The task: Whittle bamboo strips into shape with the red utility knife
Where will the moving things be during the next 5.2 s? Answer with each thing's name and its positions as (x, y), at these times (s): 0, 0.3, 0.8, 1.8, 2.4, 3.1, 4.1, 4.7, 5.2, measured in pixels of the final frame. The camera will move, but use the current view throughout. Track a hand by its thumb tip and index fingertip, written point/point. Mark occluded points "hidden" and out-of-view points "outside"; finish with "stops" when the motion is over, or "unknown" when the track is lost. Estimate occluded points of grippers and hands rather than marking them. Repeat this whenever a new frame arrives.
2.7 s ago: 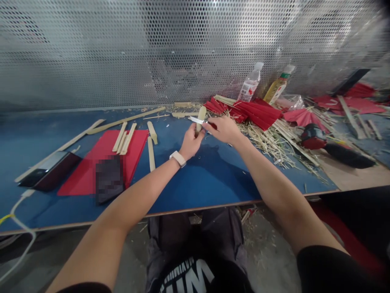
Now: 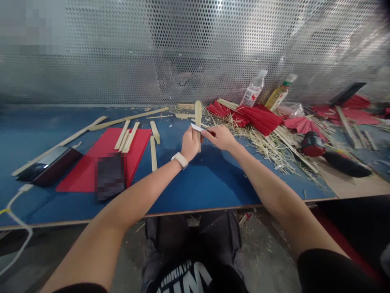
rounded bamboo strip: (199, 125) (199, 124) (200, 124) (206, 127) (201, 125) (211, 131) (201, 126) (204, 128) (202, 125)
red utility knife: (207, 132) (207, 131) (209, 127) (237, 111) (211, 127) (230, 114) (212, 128) (235, 113) (211, 129)
left hand: (196, 123)/(200, 134) (195, 122)/(199, 135) (198, 121)/(201, 135) (206, 126)/(207, 137) (202, 125)/(202, 133) (211, 129)/(207, 139) (201, 126)/(202, 134) (209, 127)/(209, 134) (206, 126)/(203, 132)
right hand: (200, 130)/(209, 141) (200, 129)/(212, 138) (202, 125)/(214, 136) (238, 102)/(235, 120) (205, 126)/(216, 134) (227, 106)/(228, 123) (206, 125)/(216, 134) (232, 106)/(233, 123) (205, 128)/(209, 132)

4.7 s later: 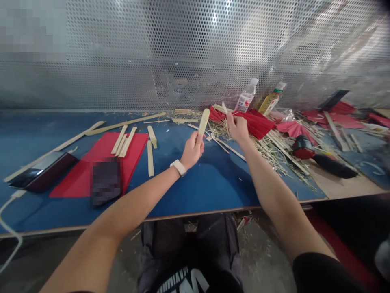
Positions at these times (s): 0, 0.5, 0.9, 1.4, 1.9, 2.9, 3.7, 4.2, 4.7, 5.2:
red utility knife: (230, 118) (207, 133) stops
right hand: (227, 111)/(229, 127) (202, 132)/(206, 136) (201, 134)/(207, 140) stops

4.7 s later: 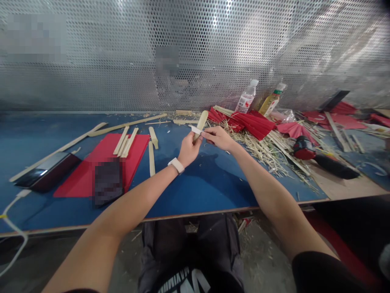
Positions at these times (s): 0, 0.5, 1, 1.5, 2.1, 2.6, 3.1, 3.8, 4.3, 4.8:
left hand: (202, 136)/(201, 138) (202, 136)/(200, 138) (201, 134)/(197, 140) (201, 130)/(191, 141) (204, 131)/(194, 140) (198, 131)/(199, 136) unknown

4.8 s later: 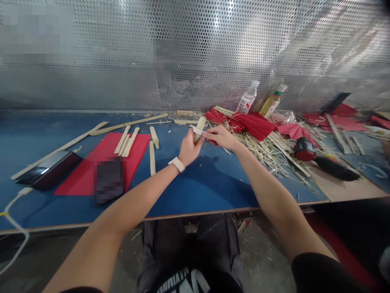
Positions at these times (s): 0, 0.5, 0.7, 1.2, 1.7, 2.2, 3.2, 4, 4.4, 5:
left hand: (206, 136)/(198, 136) (204, 135)/(197, 136) (205, 133)/(196, 137) (204, 130)/(194, 138) (206, 129)/(196, 140) (204, 127)/(200, 134) (201, 137)/(201, 132) (207, 135)/(201, 133) stops
right hand: (200, 134)/(204, 142) (198, 133)/(203, 141) (198, 131)/(203, 139) (197, 126)/(204, 136) (202, 117)/(205, 131) (206, 121)/(205, 133) (198, 135)/(206, 143) (199, 133)/(206, 141) stops

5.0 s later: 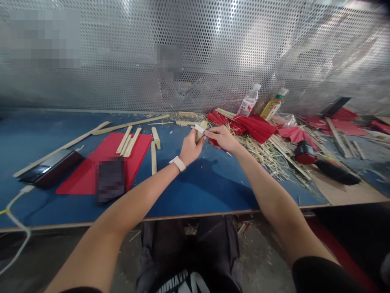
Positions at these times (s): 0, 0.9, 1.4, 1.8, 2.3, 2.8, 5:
red utility knife: (209, 135) (211, 131) (216, 126) (211, 134) (212, 134) (212, 134) (278, 154)
left hand: (206, 136)/(202, 134) (211, 131)/(198, 140) (206, 128)/(204, 128) (202, 129)/(202, 130) (209, 134)/(205, 130) (208, 135)/(205, 128) (210, 135)/(202, 126)
right hand: (200, 132)/(208, 141) (203, 123)/(208, 135) (212, 120)/(211, 130) (204, 132)/(209, 139) (204, 133)/(209, 141) (204, 132)/(208, 141) (242, 161)/(233, 161)

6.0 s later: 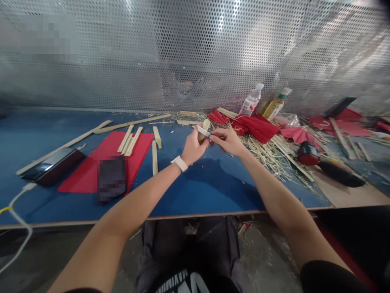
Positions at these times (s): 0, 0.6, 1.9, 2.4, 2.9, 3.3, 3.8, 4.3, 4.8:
red utility knife: (213, 138) (213, 137) (216, 130) (218, 130) (216, 135) (216, 135) (216, 134) (216, 133) (219, 128)
left hand: (208, 139)/(206, 126) (209, 138)/(206, 124) (211, 134)/(207, 128) (206, 127)/(206, 128) unknown
right hand: (207, 137)/(208, 140) (207, 136)/(206, 140) (213, 125)/(211, 130) (215, 128)/(212, 133) (210, 133)/(210, 138) (210, 133)/(210, 138) (209, 132)/(210, 139) (210, 129)/(212, 139) (214, 122)/(215, 136)

